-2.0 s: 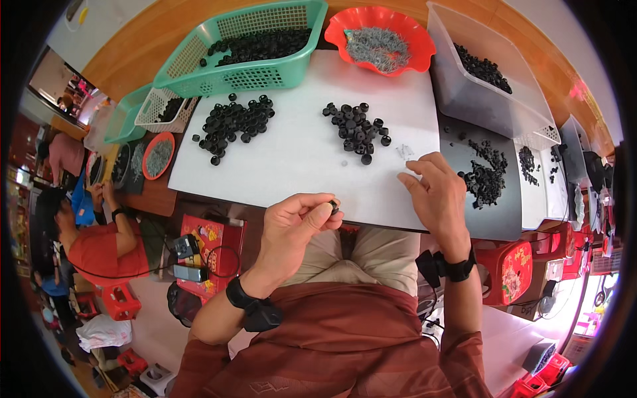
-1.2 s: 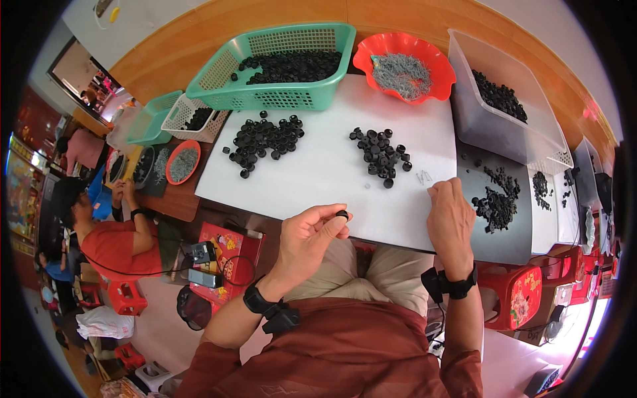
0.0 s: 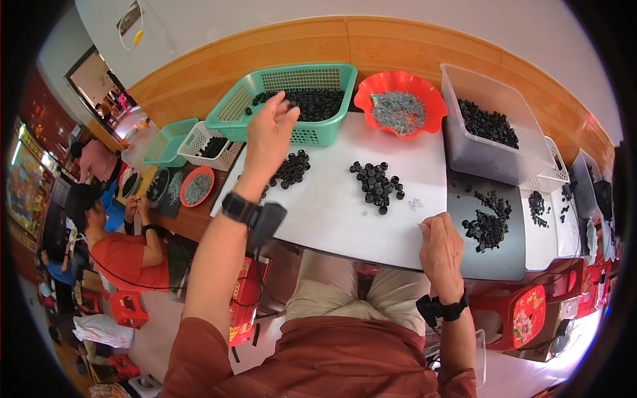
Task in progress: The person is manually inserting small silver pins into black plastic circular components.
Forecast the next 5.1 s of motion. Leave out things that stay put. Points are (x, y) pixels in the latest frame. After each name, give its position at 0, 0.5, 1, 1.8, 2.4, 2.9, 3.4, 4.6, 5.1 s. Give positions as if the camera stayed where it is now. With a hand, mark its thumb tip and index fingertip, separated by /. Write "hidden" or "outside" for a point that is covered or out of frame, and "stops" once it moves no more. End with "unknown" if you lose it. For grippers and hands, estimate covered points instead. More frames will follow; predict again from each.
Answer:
small silver pin: (418, 226) (403, 246) (394, 253) (406, 245) (397, 232) (382, 235) (382, 238) hidden hidden
small black plastic hub: hidden hidden (355, 168) (352, 169) (369, 208) (380, 227) (380, 231) (383, 238) (383, 238)
left hand: (296, 112)/(285, 99) (388, 250)/(393, 240) (388, 253)/(392, 249) (351, 176)/(350, 162) (356, 210)/(362, 206) (367, 229)/(374, 225) (368, 235)/(374, 230) (371, 242)/(378, 237) (369, 244)/(376, 238)
right hand: (425, 227)/(429, 226) (409, 245)/(412, 243) (396, 256)/(399, 252) (408, 249)/(412, 246) (402, 239)/(405, 233) (386, 239)/(391, 232) (388, 242)/(391, 236) (384, 247)/(385, 244) (379, 252)/(384, 238)

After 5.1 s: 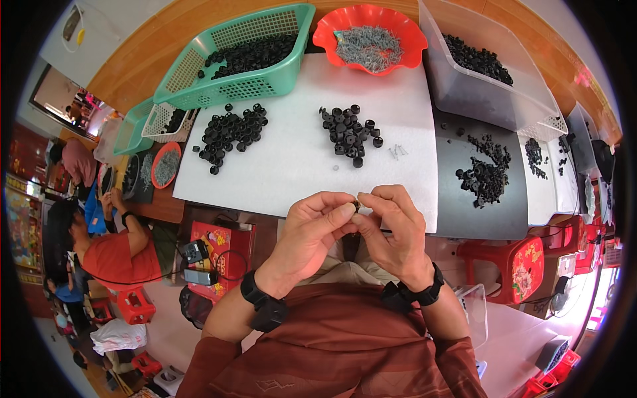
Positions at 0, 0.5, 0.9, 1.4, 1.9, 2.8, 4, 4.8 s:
small black plastic hub: (356, 205) (360, 210) (361, 213) (359, 212) (363, 208) (369, 211) (374, 214) (362, 210)
round black plastic cap: hidden hidden hidden hidden (211, 171) (214, 170) (236, 184) (279, 191)
left hand: (343, 208)/(352, 200) (345, 213)/(353, 203) (346, 214)/(352, 207) (343, 209)/(352, 205) (346, 206)/(353, 197) (219, 175)/(206, 168) (239, 191)/(238, 179) (276, 198)/(277, 183)
right hand: (357, 216)/(361, 200) (361, 219)/(361, 201) (357, 226)/(357, 196) (357, 220)/(356, 198) (361, 215)/(364, 200) (368, 216)/(371, 202) (371, 220)/(375, 206) (358, 218)/(362, 202)

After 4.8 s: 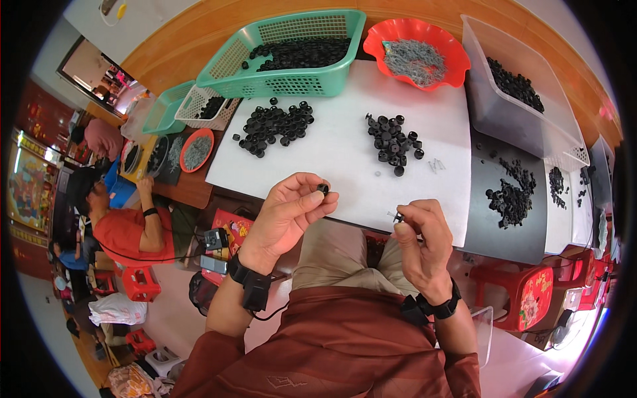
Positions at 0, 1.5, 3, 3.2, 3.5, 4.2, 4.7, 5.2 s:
small black plastic hub: (399, 217) (358, 209) (363, 213) (364, 215) (367, 219) (373, 225) stops
round black plastic cap: (323, 188) (353, 206) (362, 212) (363, 213) (366, 216) (375, 223) stops
left hand: (316, 195)/(319, 181) (338, 208)/(348, 197) (349, 213)/(359, 208) (351, 216)/(361, 211) (357, 221)/(364, 213) (364, 229)/(371, 218) (362, 234)/(367, 224) (359, 231)/(365, 223)
right hand: (395, 224)/(401, 209) (361, 219)/(363, 203) (377, 223)/(368, 203) (379, 224)/(369, 206) (383, 228)/(372, 210) (376, 230)/(378, 220) (369, 240)/(371, 221) (369, 236)/(374, 220)

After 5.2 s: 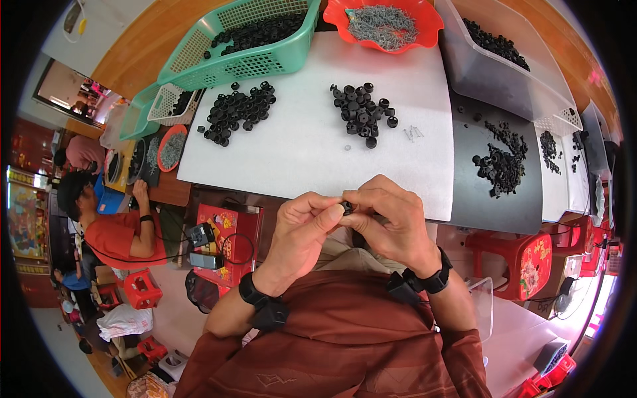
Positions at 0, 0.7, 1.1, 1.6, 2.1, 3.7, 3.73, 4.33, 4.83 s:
small black plastic hub: (346, 208) (348, 208) (346, 210) (347, 213) (345, 216) (312, 194) (311, 191) hidden hidden
round black plastic cap: (345, 208) (348, 208) (345, 210) (346, 213) (344, 216) (312, 194) (311, 191) hidden hidden
left hand: (333, 212)/(339, 204) (333, 210)/(341, 202) (329, 209)/(337, 199) (334, 210)/(339, 197) (334, 216)/(336, 200) (308, 202)/(306, 189) (308, 199)/(306, 185) (271, 42)/(263, 28) (327, 97)/(334, 83)
right hand: (344, 218)/(347, 199) (348, 216)/(350, 200) (343, 220)/(343, 200) (344, 221)/(344, 207) (349, 224)/(349, 205) (422, 157)/(421, 149) (422, 157)/(422, 149) (420, 161)/(418, 154) (417, 164)/(414, 156)

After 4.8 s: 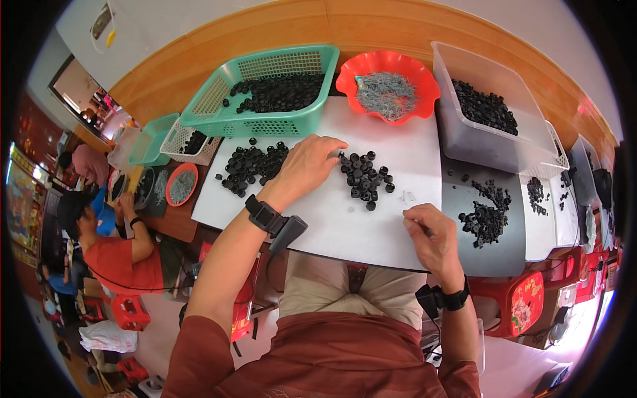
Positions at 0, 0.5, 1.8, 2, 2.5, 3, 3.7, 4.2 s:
small silver pin: (404, 215) (410, 211) (363, 235) (364, 236) (367, 233) stops
small black plastic hub: (341, 155) (333, 168) (360, 228) (361, 229) (364, 234) stops
left hand: (335, 160)/(341, 147) (331, 175)/(336, 166) (346, 228)/(352, 226) (348, 230)/(352, 229) (353, 239)/(358, 231) (355, 240)/(361, 237) (351, 232)/(363, 225) (354, 233)/(364, 226)
right hand: (410, 222)/(408, 215) (413, 220)/(412, 212) (364, 243)/(368, 237) (368, 242)/(370, 238) (371, 240)/(373, 230) (370, 250)/(369, 229) (368, 246)/(366, 227) (372, 243)/(371, 231)

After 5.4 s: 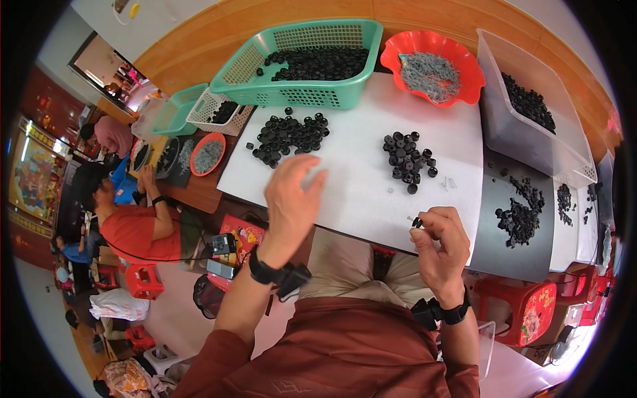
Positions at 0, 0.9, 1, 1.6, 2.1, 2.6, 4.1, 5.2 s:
small silver pin: (410, 219) (411, 219) (411, 219) (399, 220) (390, 218) hidden hidden hidden
small black plastic hub: (417, 223) (417, 221) (418, 222) (407, 222) (397, 221) (391, 220) (393, 223) (396, 226)
round black plastic cap: hidden (331, 179) (337, 183) (377, 208) (382, 212) (385, 217) (389, 219) (392, 223)
left hand: (325, 176)/(317, 162) (330, 186)/(332, 173) (337, 192)/(339, 177) (368, 212)/(376, 197) (370, 212)/(383, 200) (375, 217)/(385, 206) (380, 221)/(388, 212) (384, 227)/(395, 218)
right hand: (410, 230)/(420, 217) (411, 231)/(420, 217) (411, 231)/(420, 217) (403, 232)/(410, 218) (394, 229)/(399, 213) (388, 229)/(394, 213) (393, 230)/(400, 217) (394, 233)/(401, 223)

